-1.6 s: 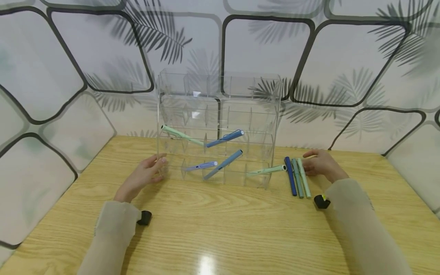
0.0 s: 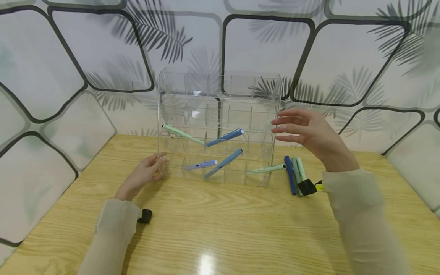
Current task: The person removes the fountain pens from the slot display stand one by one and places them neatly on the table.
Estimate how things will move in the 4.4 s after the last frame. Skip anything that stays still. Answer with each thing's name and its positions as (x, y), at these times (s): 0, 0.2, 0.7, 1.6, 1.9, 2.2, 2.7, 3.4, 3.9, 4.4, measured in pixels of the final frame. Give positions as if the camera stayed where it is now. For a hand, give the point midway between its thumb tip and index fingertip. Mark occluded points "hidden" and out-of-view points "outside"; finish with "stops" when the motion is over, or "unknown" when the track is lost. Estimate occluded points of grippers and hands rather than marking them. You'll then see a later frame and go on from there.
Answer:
blue fountain pen: (225, 138) (225, 138) (225, 138) (225, 138) (225, 138) (225, 138) (231, 135) (244, 131) (257, 132) (273, 131)
right hand: (277, 122) (267, 123) (252, 126) (237, 132) (232, 134) (229, 135) (237, 131) (253, 127) (267, 128) (282, 128)

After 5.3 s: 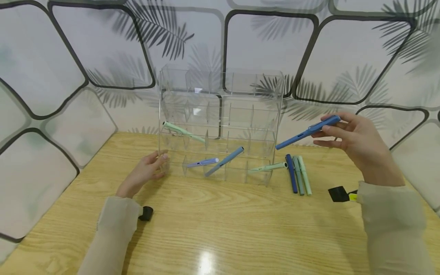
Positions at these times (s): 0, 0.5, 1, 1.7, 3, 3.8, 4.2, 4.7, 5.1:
blue fountain pen: (308, 133) (320, 146) (318, 159) (315, 164) (310, 175) stops
right hand: (318, 124) (318, 130) (313, 142) (310, 149) (308, 161) (313, 152) (307, 145) (299, 138) (281, 134)

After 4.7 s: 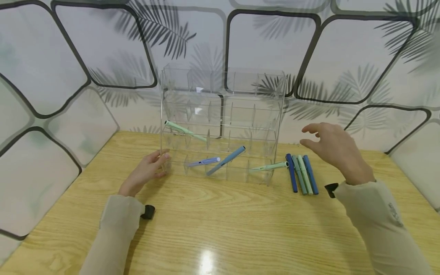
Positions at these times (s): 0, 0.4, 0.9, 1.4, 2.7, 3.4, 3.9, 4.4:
right hand: (300, 137) (282, 133) (257, 132) (235, 131) (192, 133) (187, 133) (186, 132) (184, 133)

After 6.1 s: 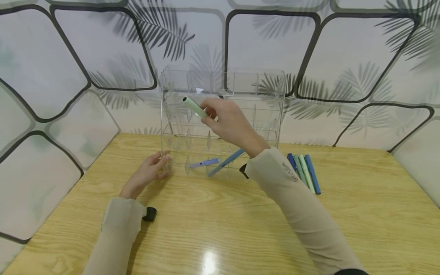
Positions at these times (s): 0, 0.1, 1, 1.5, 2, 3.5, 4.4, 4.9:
mint green fountain pen: (201, 113) (206, 112) (240, 119) (263, 117) (282, 123) (320, 143) (327, 165) hidden
right hand: (200, 117) (204, 116) (238, 122) (260, 121) (278, 125) (316, 141) (325, 160) unknown

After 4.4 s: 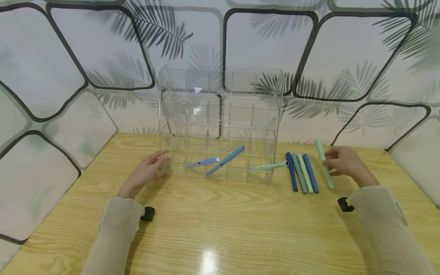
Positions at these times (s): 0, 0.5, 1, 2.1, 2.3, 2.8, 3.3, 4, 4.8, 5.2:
mint green fountain pen: (324, 163) hidden hidden (319, 176) stops
mint green fountain pen: (269, 166) (269, 166) (269, 166) (269, 166) (269, 166) (269, 166) (269, 166) (271, 166) (285, 157) (297, 153)

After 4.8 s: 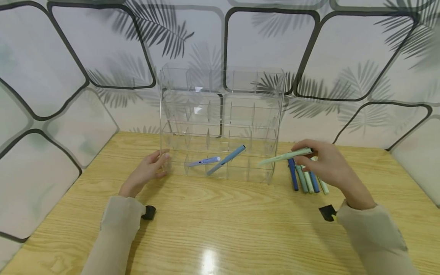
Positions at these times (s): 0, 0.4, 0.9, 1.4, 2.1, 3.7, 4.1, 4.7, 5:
mint green fountain pen: (286, 157) (298, 153) (312, 152) (329, 157) (337, 158) (326, 174) stops
right hand: (291, 156) (305, 152) (321, 151) (327, 151) (334, 142) (321, 161) (326, 155) (316, 150) (309, 148)

